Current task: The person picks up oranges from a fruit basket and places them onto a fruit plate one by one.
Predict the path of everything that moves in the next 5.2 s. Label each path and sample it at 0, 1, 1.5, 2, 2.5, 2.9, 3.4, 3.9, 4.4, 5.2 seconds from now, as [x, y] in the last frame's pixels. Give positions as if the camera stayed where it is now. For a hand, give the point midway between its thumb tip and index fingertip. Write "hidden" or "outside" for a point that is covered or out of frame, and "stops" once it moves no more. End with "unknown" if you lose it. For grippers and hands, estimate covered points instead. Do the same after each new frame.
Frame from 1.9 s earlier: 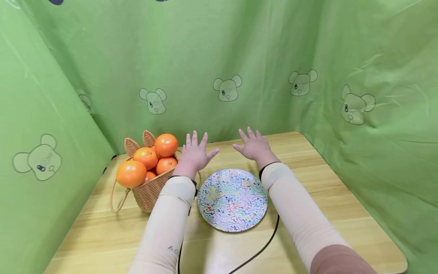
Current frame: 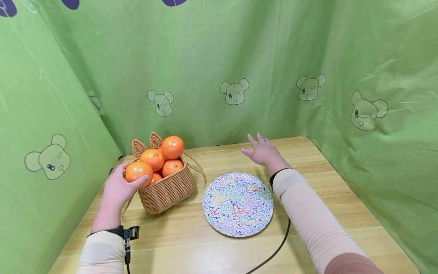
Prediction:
orange: [138, 174] [163, 164] [201, 172] [216, 176] [228, 165] [231, 168] [231, 174] stops
left hand: [142, 168] [166, 161] [202, 171] [218, 178] [201, 184] [191, 203] [183, 209] [185, 192] [189, 186] [186, 186]
right hand: [247, 141] [227, 144] [209, 165] [213, 178] [228, 163] [231, 165] [232, 170] [229, 164] [197, 144] [171, 144]

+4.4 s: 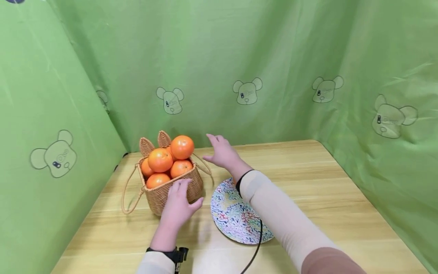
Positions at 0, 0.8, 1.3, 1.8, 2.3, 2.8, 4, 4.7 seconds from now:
orange: [182, 147] [182, 147] [182, 147] [184, 146] [194, 148] [210, 161] [264, 178] [263, 183]
left hand: [199, 189] [196, 189] [189, 145] [193, 145] [198, 145] [213, 158] [210, 186] [211, 185]
right hand: [207, 145] [180, 144] [197, 145] [208, 145] [215, 140] [214, 153] [264, 176] [261, 180]

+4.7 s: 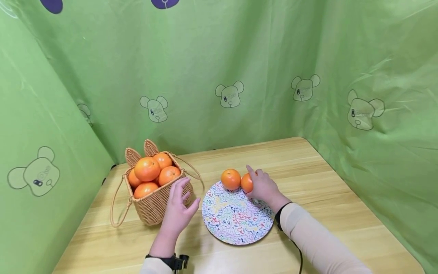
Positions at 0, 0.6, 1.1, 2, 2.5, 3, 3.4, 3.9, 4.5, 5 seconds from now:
orange: [147, 169] [147, 169] [147, 169] [149, 167] [149, 168] [157, 164] [177, 169] [209, 186] [217, 187] [217, 187]
left hand: [197, 189] [195, 186] [191, 182] [155, 165] [155, 165] [163, 162] [183, 167] [213, 186] [219, 190] [204, 186]
right hand: [248, 180] [248, 174] [238, 169] [221, 182] [220, 182] [220, 180] [218, 178] [216, 184] stops

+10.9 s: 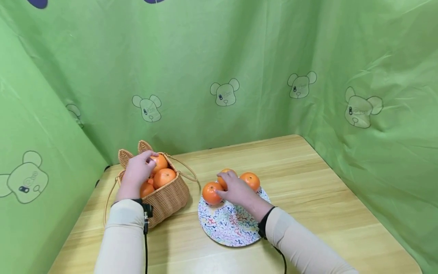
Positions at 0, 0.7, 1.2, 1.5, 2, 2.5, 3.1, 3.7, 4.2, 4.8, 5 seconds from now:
orange: [164, 178] [164, 178] [167, 179] [167, 179] [162, 173] [168, 165] [208, 178] [225, 178] [232, 193] stops
right hand: [219, 182] [218, 183] [218, 185] [218, 185] [219, 184] [216, 180] [208, 180] [225, 177] [231, 191] stops

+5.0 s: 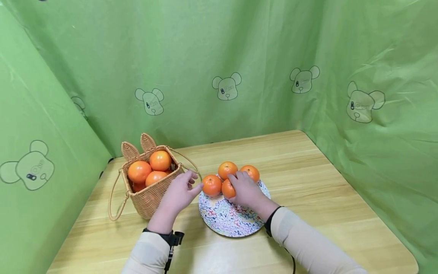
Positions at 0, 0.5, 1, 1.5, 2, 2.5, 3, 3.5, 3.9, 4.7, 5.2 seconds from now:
orange: [140, 172] [140, 172] [140, 172] [140, 172] [139, 171] [139, 171] [140, 169] [140, 168] [137, 165] [141, 159] [169, 158]
left hand: [203, 182] [201, 181] [195, 178] [162, 166] [146, 167] [146, 166] [146, 164] [148, 165] [143, 162] [147, 157] [172, 159]
right hand: [230, 186] [228, 184] [223, 179] [211, 180] [207, 182] [208, 182] [210, 183] [210, 183] [210, 184] [210, 184] [208, 179]

